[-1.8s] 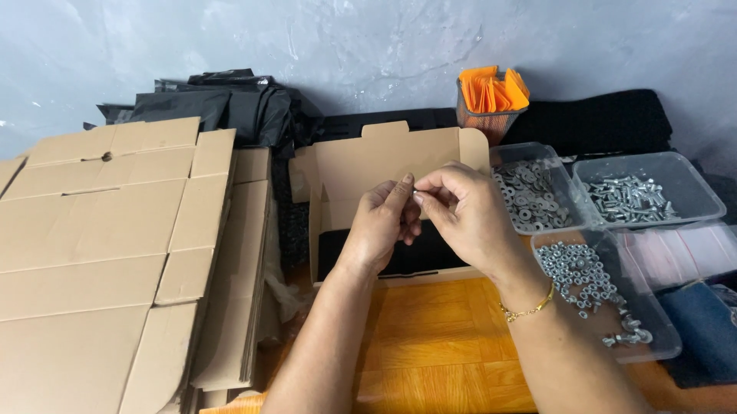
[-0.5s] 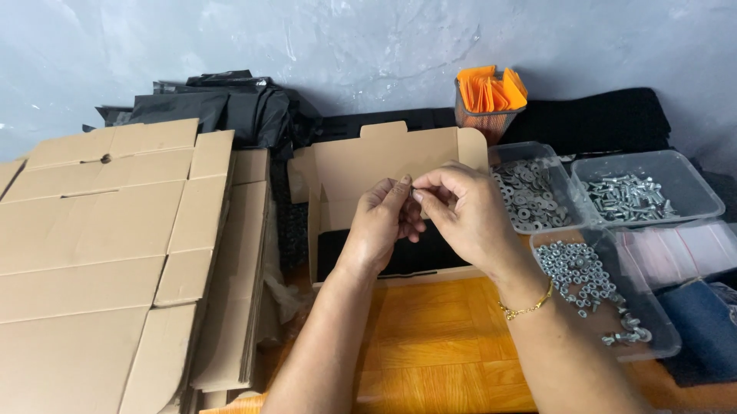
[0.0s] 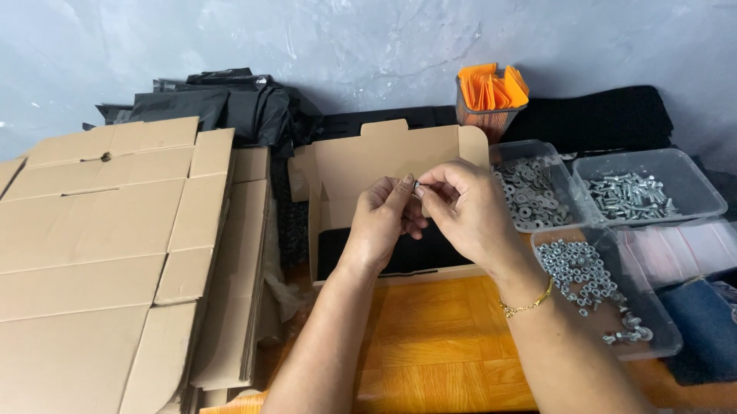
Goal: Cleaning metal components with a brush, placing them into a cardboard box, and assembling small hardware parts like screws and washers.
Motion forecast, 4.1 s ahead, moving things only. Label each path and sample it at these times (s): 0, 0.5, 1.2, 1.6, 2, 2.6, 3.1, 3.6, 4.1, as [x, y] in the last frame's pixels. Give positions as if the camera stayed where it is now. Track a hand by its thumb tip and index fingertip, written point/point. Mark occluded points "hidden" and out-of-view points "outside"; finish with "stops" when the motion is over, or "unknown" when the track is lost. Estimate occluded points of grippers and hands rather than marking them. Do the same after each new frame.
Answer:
small silver bolt with washer and nut: [416, 187] [412, 186] [403, 201] hidden hidden hidden [397, 234] [397, 234] hidden
left hand: [409, 178]/[420, 193] [406, 176]/[417, 192] [405, 205]/[403, 195] [400, 233]/[405, 225] [403, 244]/[411, 237] [387, 231]/[393, 224] [391, 220]/[383, 210] [393, 186]/[392, 190] [399, 186]/[397, 190]
right hand: [420, 188]/[416, 183] [419, 188]/[418, 182] [414, 209]/[406, 193] [418, 225]/[413, 222] [428, 232]/[420, 226] [416, 232]/[418, 225] [412, 224]/[412, 217] [437, 209]/[432, 188] [516, 191]/[517, 168]

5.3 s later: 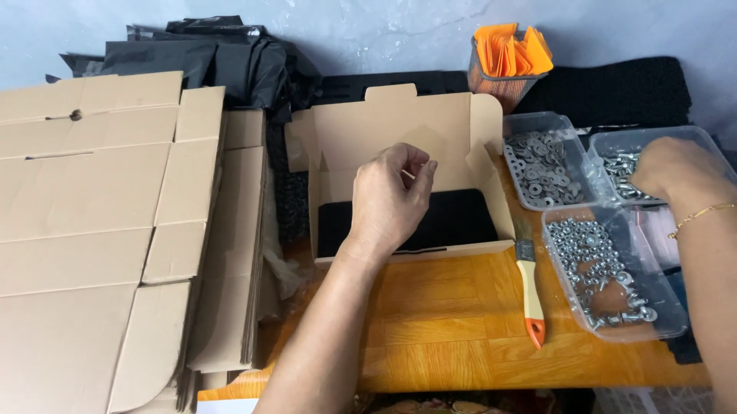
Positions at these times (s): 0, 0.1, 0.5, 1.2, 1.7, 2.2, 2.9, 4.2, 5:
small silver bolt: hidden hidden hidden [483, 185] [474, 175] [462, 171] [466, 175] [489, 184] [490, 194]
flat metal washer: hidden hidden hidden hidden hidden hidden [546, 177] [492, 183] [486, 194]
left hand: [432, 166]/[427, 169] [433, 166]/[428, 171] [434, 169]/[429, 171] [470, 184]/[481, 189] [465, 181]/[475, 169] [459, 176]/[461, 175] [460, 181]/[465, 179] [480, 193]/[485, 190] [479, 190]/[488, 185]
right hand: [649, 176]/[655, 183] [653, 178]/[656, 186] [639, 155]/[675, 148] [479, 196]/[482, 184] [526, 171]/[517, 153] [541, 191]/[547, 189] [547, 181]/[546, 180] [499, 184]/[498, 177] [494, 200]/[496, 192]

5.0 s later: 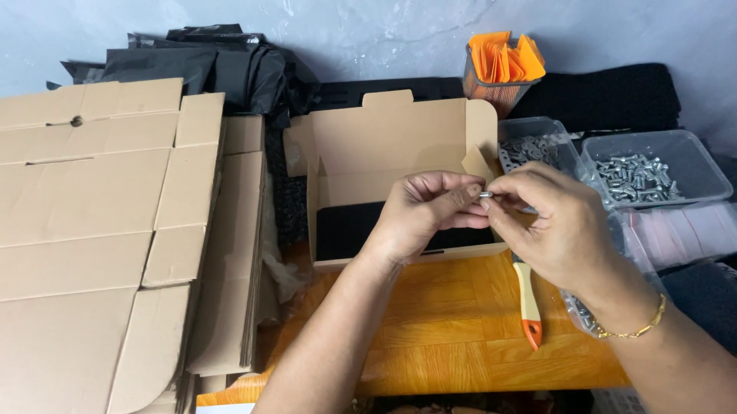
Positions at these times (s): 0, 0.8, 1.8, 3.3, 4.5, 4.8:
small silver bolt: [485, 195] [463, 195] [469, 192] [429, 179] [438, 179] [439, 181]
flat metal washer: [480, 195] [459, 194] [469, 195] hidden [437, 179] hidden
left hand: [474, 192]/[483, 187] [460, 195]/[471, 190] [471, 202]/[472, 190] [437, 185]/[433, 174] [443, 186]/[438, 172] [446, 189]/[442, 174]
right hand: [488, 201]/[490, 193] [574, 278]/[574, 275] [574, 276]/[567, 268] [431, 174]/[427, 180] [446, 175]/[440, 168] [442, 173]/[436, 170]

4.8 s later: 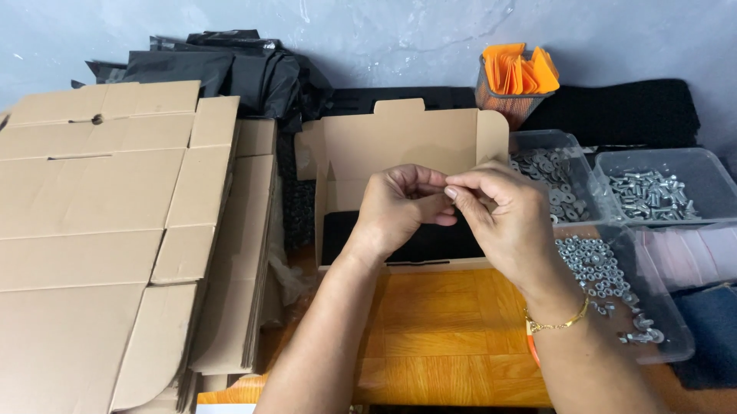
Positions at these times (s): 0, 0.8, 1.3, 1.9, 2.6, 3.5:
right hand: [450, 184]/[445, 181] [455, 193]/[445, 187] [458, 191]/[446, 186] [455, 191]/[452, 188] [455, 192]/[456, 193] [451, 186]/[465, 204]

